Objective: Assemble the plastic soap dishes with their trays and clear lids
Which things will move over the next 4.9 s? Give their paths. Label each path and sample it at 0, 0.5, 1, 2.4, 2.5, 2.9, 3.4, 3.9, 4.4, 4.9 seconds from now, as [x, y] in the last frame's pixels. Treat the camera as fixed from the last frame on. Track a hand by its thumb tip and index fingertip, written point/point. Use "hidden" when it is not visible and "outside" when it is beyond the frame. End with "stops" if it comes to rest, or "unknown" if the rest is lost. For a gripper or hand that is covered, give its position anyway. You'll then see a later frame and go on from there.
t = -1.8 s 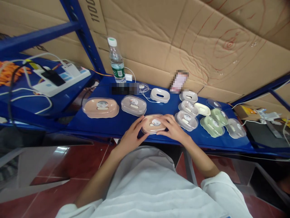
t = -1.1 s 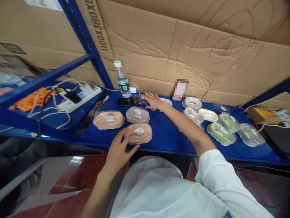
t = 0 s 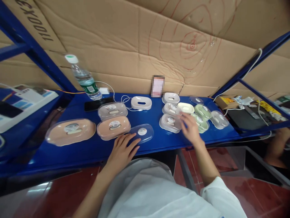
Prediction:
clear lid with sticker: [141, 133] [140, 134] [144, 139] [140, 141] [140, 140] [139, 131] [142, 123] [142, 125] [139, 128] [139, 126]
cream soap dish base: [186, 108] [183, 107] [150, 117] hidden hidden hidden hidden hidden hidden hidden
pale lilac slotted tray: [141, 103] [141, 103] [141, 103] [142, 117] [142, 118] [140, 124] [143, 126] [142, 127] stops
left hand: [136, 145]/[140, 139] [136, 145]/[139, 137] [137, 148]/[141, 142] [139, 151]/[140, 145] [139, 151]/[140, 145] [137, 142]/[136, 135] [138, 131]/[142, 125] [140, 138]/[142, 130] [137, 141]/[137, 135] [137, 138]/[139, 131]
right hand: [180, 120]/[175, 115] [183, 109]/[182, 108] [152, 124]/[149, 123] [147, 124]/[143, 119] [147, 126]/[142, 121] [155, 121]/[148, 110] [152, 129]/[145, 123] [151, 133]/[144, 128] [152, 134]/[142, 131] [150, 132]/[144, 125]

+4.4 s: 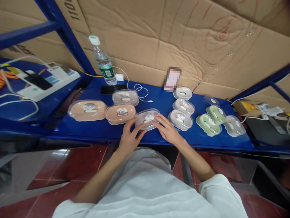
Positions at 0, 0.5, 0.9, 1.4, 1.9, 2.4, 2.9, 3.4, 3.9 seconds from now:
small peach soap dish with clear lid: [121, 113] [121, 113] [121, 113] [127, 111] [144, 105] [147, 104] stops
clear lid with sticker: [148, 119] [149, 117] [150, 115] [153, 115] [153, 121] [144, 122] [139, 122] [128, 118] [125, 118]
pale lilac slotted tray: [148, 121] [149, 119] [150, 117] [153, 117] [153, 123] [143, 124] [139, 123] [128, 119] [125, 120]
pale lilac slotted tray: [183, 93] [183, 93] [183, 93] [183, 93] [183, 93] [183, 93] [183, 94] [187, 92] [153, 133]
left hand: [143, 131]/[144, 125] [145, 128]/[147, 122] [145, 126]/[148, 118] [126, 119]/[129, 114] [141, 120]/[146, 110] [141, 132]/[145, 123] [136, 131]/[141, 123] [127, 127]/[129, 118] [153, 140]/[144, 120]
right hand: [159, 127]/[150, 123] [158, 125]/[153, 117] [159, 125]/[154, 116] [159, 126]/[154, 118] [155, 134]/[151, 125] [193, 100]/[188, 95] [186, 101]/[184, 95] [186, 94]/[188, 94] [156, 146]/[154, 136]

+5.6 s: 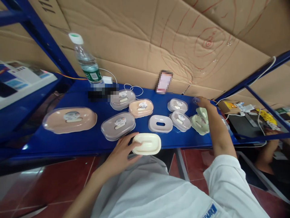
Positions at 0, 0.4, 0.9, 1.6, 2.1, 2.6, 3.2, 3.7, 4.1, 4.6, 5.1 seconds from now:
clear lid with sticker: [118, 125] [118, 125] [118, 125] [118, 125] [118, 125] [118, 125] [118, 125] [118, 125] [130, 129] [147, 124] [147, 124]
pale lilac slotted tray: [118, 127] [118, 127] [118, 127] [118, 127] [118, 127] [118, 127] [118, 127] [118, 127] [130, 130] [147, 125] [147, 125]
pale lilac slotted tray: [160, 124] [160, 123] [164, 126] [147, 134] [148, 135] [148, 135] [146, 136] [157, 128] [159, 117] [165, 112] [165, 112]
cream soap dish base: [146, 144] [146, 139] [147, 139] [147, 136] [148, 136] [148, 135] hidden hidden hidden hidden hidden
clear lid with sticker: [198, 101] [198, 101] [198, 101] [198, 101] [198, 101] [178, 114] [146, 135] [157, 126] [159, 115] [165, 111] [165, 111]
large peach soap dish with clear lid: [70, 120] [70, 120] [70, 120] [70, 120] [70, 120] [70, 120] [70, 120] [70, 120] [70, 120] [70, 120] [81, 117]
left hand: [139, 154]/[141, 146] [139, 150]/[137, 145] [142, 149]/[140, 142] [143, 146]/[142, 136] [141, 147]/[142, 135] [139, 146]/[142, 136] [140, 148]/[136, 129] [124, 144]/[125, 134] [125, 146]/[127, 135] [115, 138]/[117, 126] [98, 133]/[91, 116]

